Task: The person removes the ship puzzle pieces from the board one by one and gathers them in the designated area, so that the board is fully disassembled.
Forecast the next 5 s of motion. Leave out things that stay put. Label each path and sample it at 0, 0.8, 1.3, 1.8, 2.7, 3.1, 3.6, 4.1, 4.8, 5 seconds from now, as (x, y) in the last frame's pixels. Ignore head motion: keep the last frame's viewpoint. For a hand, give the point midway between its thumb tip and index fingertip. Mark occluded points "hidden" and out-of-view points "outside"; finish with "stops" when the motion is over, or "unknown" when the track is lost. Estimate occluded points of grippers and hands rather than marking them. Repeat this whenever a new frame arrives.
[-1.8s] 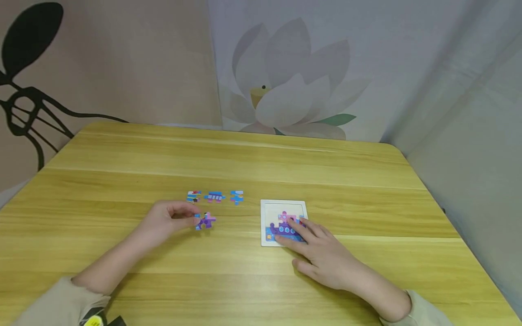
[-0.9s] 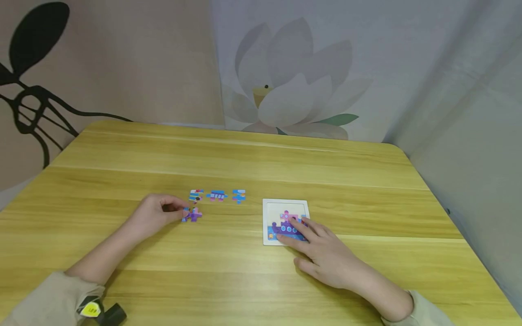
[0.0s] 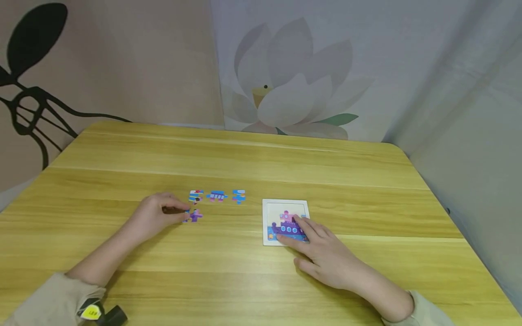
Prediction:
pink and purple ship cabin puzzle piece: (288, 219) (288, 219) (288, 219) (288, 219) (287, 218) (288, 218) (288, 217) (288, 216) (275, 213) (266, 213)
left hand: (185, 214) (201, 207) (239, 211) (267, 212) (284, 219) (284, 220) (285, 219) (283, 211) (272, 206) (264, 205)

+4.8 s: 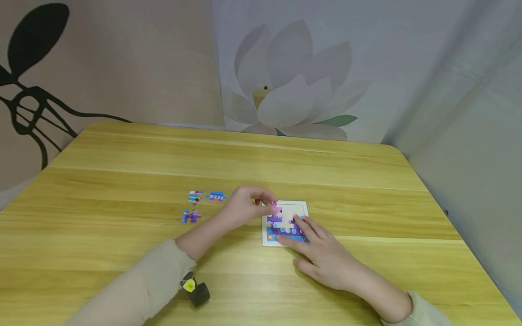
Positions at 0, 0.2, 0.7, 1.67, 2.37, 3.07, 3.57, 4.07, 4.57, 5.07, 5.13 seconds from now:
pink and purple ship cabin puzzle piece: (275, 214) (266, 213) (246, 215) (211, 216) stops
left hand: (272, 206) (263, 206) (243, 206) (209, 207) (212, 210) (214, 210) (215, 212) (216, 211) (220, 208) (239, 214) (242, 215)

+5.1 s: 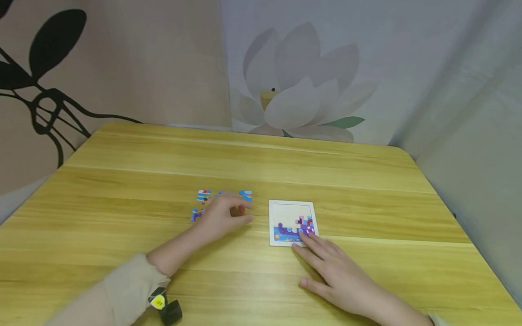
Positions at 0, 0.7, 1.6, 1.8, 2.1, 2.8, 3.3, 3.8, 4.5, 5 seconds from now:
pink, red and blue ship stern puzzle piece: (305, 222) (305, 222) (306, 222) (306, 223) (306, 222) (308, 221) (304, 220) (289, 220) (259, 216) (249, 216)
left hand: (249, 214) (283, 217) (300, 220) (300, 222) (300, 222) (302, 219) (297, 218) (282, 217) (253, 214) (243, 214)

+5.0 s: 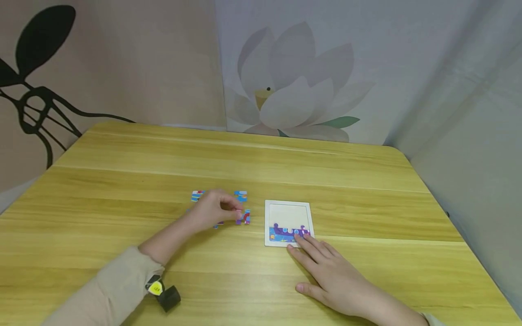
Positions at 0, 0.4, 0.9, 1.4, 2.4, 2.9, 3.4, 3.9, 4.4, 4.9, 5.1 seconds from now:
blue and purple corner puzzle piece with orange spot: (276, 233) (276, 233) (276, 233) (276, 233) (276, 233) (275, 232) (275, 232) (277, 231) (272, 232) (243, 236) (234, 238)
left hand: (238, 215) (235, 215) (236, 217) (239, 212) (271, 229) (273, 233) (274, 232) (274, 226) (266, 225) (239, 229) (229, 231)

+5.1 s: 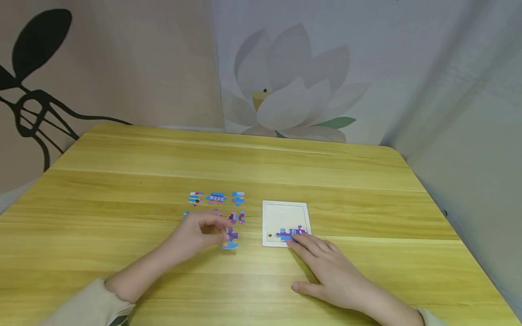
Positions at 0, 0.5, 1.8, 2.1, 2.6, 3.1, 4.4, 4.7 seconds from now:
blue and purple corner puzzle piece with orange spot: (231, 239) (209, 241) (185, 238) stops
left hand: (227, 232) (205, 234) (182, 233) (183, 236) (181, 239) (181, 237) (258, 236) (268, 232)

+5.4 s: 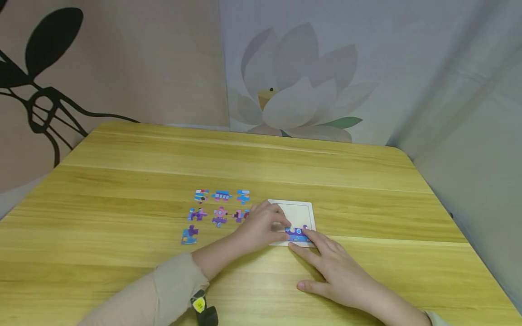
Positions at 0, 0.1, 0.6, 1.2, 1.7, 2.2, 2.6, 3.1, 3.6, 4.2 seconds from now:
blue and purple porthole puzzle piece: (293, 235) (293, 235) (293, 234) (293, 235) (295, 234) (290, 231) (274, 235) (247, 239) (225, 240) (220, 238)
left hand: (286, 233) (286, 234) (285, 235) (285, 235) (286, 231) (280, 227) (265, 231) (238, 235) (216, 237) (212, 236)

